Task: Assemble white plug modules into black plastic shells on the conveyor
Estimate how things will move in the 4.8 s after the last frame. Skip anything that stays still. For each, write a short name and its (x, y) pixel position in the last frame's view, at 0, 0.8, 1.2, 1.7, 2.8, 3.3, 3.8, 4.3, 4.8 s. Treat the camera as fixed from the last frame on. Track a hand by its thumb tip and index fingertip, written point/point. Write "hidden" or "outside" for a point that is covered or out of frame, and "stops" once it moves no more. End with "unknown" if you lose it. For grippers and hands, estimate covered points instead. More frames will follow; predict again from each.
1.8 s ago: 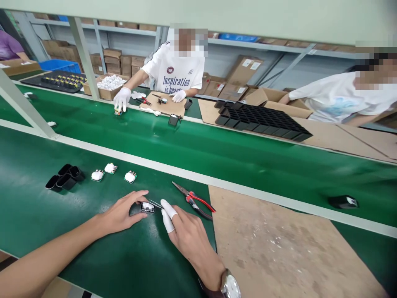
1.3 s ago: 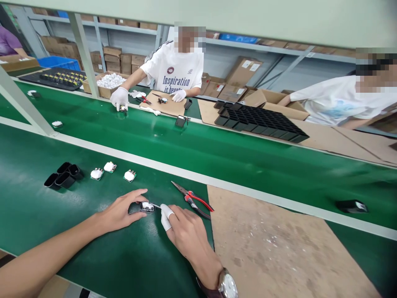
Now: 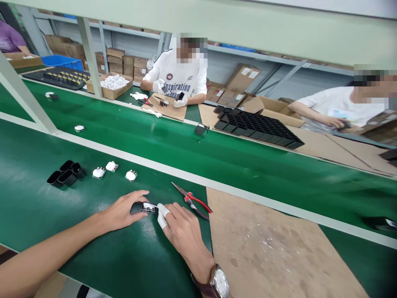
black plastic shell with white module fitted: (144, 208) (147, 207) (156, 208) (157, 200) (226, 168) stops
metal tweezers: (156, 207) (159, 202) (164, 198) (166, 198) (168, 194) (168, 199) (166, 208) (190, 212) (190, 212)
white plug module: (79, 128) (79, 128) (79, 128) (79, 128) (134, 138) (175, 216) (181, 260) stops
black plastic shell: (67, 178) (67, 178) (67, 178) (67, 178) (67, 178) (67, 178) (63, 181) (63, 180) (67, 194)
left hand: (144, 213)/(149, 192) (145, 213)/(150, 192) (143, 214)/(156, 212) (143, 192)/(141, 191) (128, 144)/(128, 133) (144, 197)/(150, 180) (71, 184)/(68, 180) (69, 183)/(67, 175) (83, 194)/(81, 187)
right hand: (165, 211)/(159, 210) (168, 208)/(163, 205) (173, 204)/(168, 202) (170, 204)/(167, 195) (173, 204)/(168, 200) (176, 207)/(168, 199) (167, 211)/(162, 203) (143, 204)/(143, 201) (178, 217)/(171, 204)

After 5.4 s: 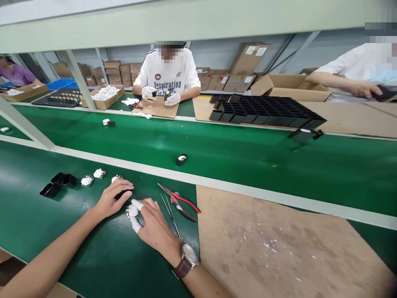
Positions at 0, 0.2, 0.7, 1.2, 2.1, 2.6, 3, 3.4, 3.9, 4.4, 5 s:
white plug module: (132, 211) (126, 207) (98, 214) (92, 211) (98, 203) (73, 226) (78, 222) (88, 216) (95, 210) (102, 208) (99, 208)
black plastic shell: (122, 195) (121, 194) (120, 195) (116, 202) (118, 209) (121, 212) (123, 212) (124, 213) (124, 212) (124, 214) (123, 210)
left hand: (130, 193)/(134, 189) (128, 193)/(133, 188) (117, 187)/(124, 179) (122, 209)/(125, 189) (122, 223)/(129, 199) (127, 220)/(131, 202) (128, 219)/(133, 203) (129, 219)/(134, 203) (129, 220)/(134, 203) (129, 222)/(135, 206) (126, 215)/(134, 202)
right hand: (136, 214)/(129, 206) (135, 216)/(128, 209) (133, 217)/(130, 200) (138, 216)/(130, 201) (143, 212)/(139, 197) (136, 223)/(130, 206) (136, 223)/(129, 206) (136, 223)/(129, 205) (137, 223)/(133, 204) (137, 225)/(132, 216) (142, 215)/(140, 205)

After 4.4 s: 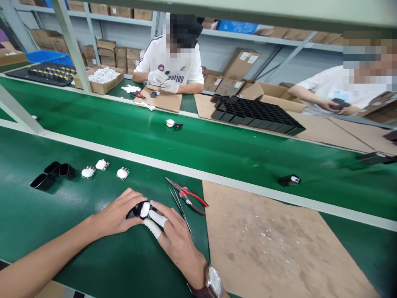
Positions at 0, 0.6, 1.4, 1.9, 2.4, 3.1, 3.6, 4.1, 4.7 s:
metal tweezers: (180, 208) (180, 208) (153, 199) (153, 204) (151, 208) (147, 209) (148, 208) (146, 206) (151, 207)
white plug module: (145, 209) (140, 202) (141, 206) (141, 204) (143, 207) stops
left hand: (143, 218)/(149, 201) (138, 211)/(148, 197) (135, 212)/(144, 201) (139, 215)/(144, 194) (139, 215)/(145, 194) (139, 215)/(146, 195) (138, 216)/(146, 196) (139, 215)/(146, 196) (146, 228)/(147, 202)
right hand: (154, 221)/(150, 212) (158, 210)/(156, 201) (164, 205)/(154, 195) (169, 215)/(158, 215) (167, 216)/(157, 218) (161, 214)/(149, 215) (162, 213)/(150, 213) (162, 215)/(152, 217) (167, 212)/(155, 208)

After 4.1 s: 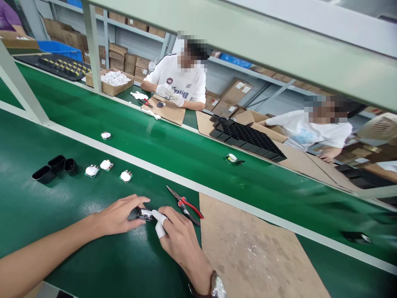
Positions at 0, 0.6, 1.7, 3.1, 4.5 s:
metal tweezers: (151, 211) (157, 213) (155, 212) (160, 208) (160, 203)
black plastic shell: (142, 214) (142, 217) (142, 217) (150, 215) (158, 196)
left hand: (140, 219)/(149, 201) (147, 233)/(150, 208) (150, 234)/(149, 211) (140, 217)/(148, 218) (143, 182)/(139, 177)
right hand: (166, 222)/(155, 223) (171, 219)/(160, 214) (170, 224)/(163, 232) (171, 216)/(162, 207) (169, 214)/(160, 202)

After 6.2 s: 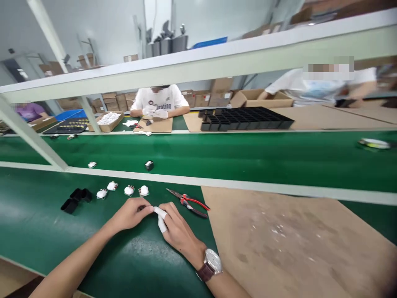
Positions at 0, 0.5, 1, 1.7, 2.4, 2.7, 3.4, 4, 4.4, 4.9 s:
metal tweezers: (156, 210) (161, 209) (168, 212) (178, 217) stops
white plug module: (144, 191) (144, 191) (142, 200) (150, 216) (149, 214) (149, 214) (143, 220) (144, 221) (142, 221) (139, 219)
black plastic shell: (86, 195) (86, 199) (125, 208) (134, 217) (132, 213) (135, 216) (136, 219) stops
left hand: (153, 206)/(153, 210) (92, 198)/(90, 194) (126, 212)/(129, 206) (137, 223)/(141, 201) (137, 220)/(136, 197) (141, 228)/(142, 204) (141, 225)/(144, 206) (141, 226)/(145, 208) (143, 229)/(147, 210) (135, 219)/(144, 208)
right hand: (164, 217)/(154, 211) (166, 212)/(159, 206) (145, 203)/(136, 195) (155, 224)/(145, 212) (154, 216)/(149, 206) (153, 217)/(147, 205) (149, 224)/(142, 223) (148, 223)/(142, 219) (147, 226)/(140, 220) (145, 226)/(138, 218)

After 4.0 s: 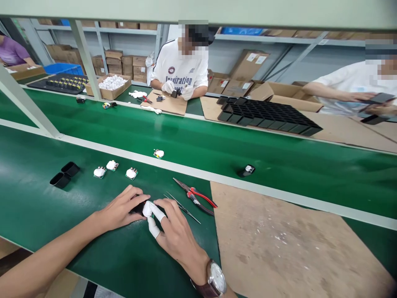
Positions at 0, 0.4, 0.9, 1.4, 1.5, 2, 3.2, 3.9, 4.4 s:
metal tweezers: (184, 209) (184, 209) (184, 209) (184, 209) (184, 209) (184, 209) (158, 205) (158, 207) (172, 198)
black plastic shell: (140, 208) (139, 209) (144, 211) (152, 222) (153, 222) (151, 220) (143, 207) stops
white plug module: (159, 154) (159, 154) (159, 154) (200, 160) (199, 161) (154, 184) (148, 181) stops
left hand: (144, 213)/(152, 196) (146, 218)/(153, 200) (139, 208)/(150, 197) (189, 165)/(198, 156) (193, 164)/(199, 156) (152, 185)/(158, 172) (149, 214)/(153, 204) (150, 217)/(155, 206) (147, 214)/(152, 203)
right hand: (155, 215)/(149, 211) (153, 218)/(147, 212) (150, 216)/(143, 208) (149, 223)/(145, 213) (150, 224)/(145, 214) (151, 221)/(144, 213) (172, 213)/(165, 218) (172, 218)/(167, 229) (181, 203)/(173, 200)

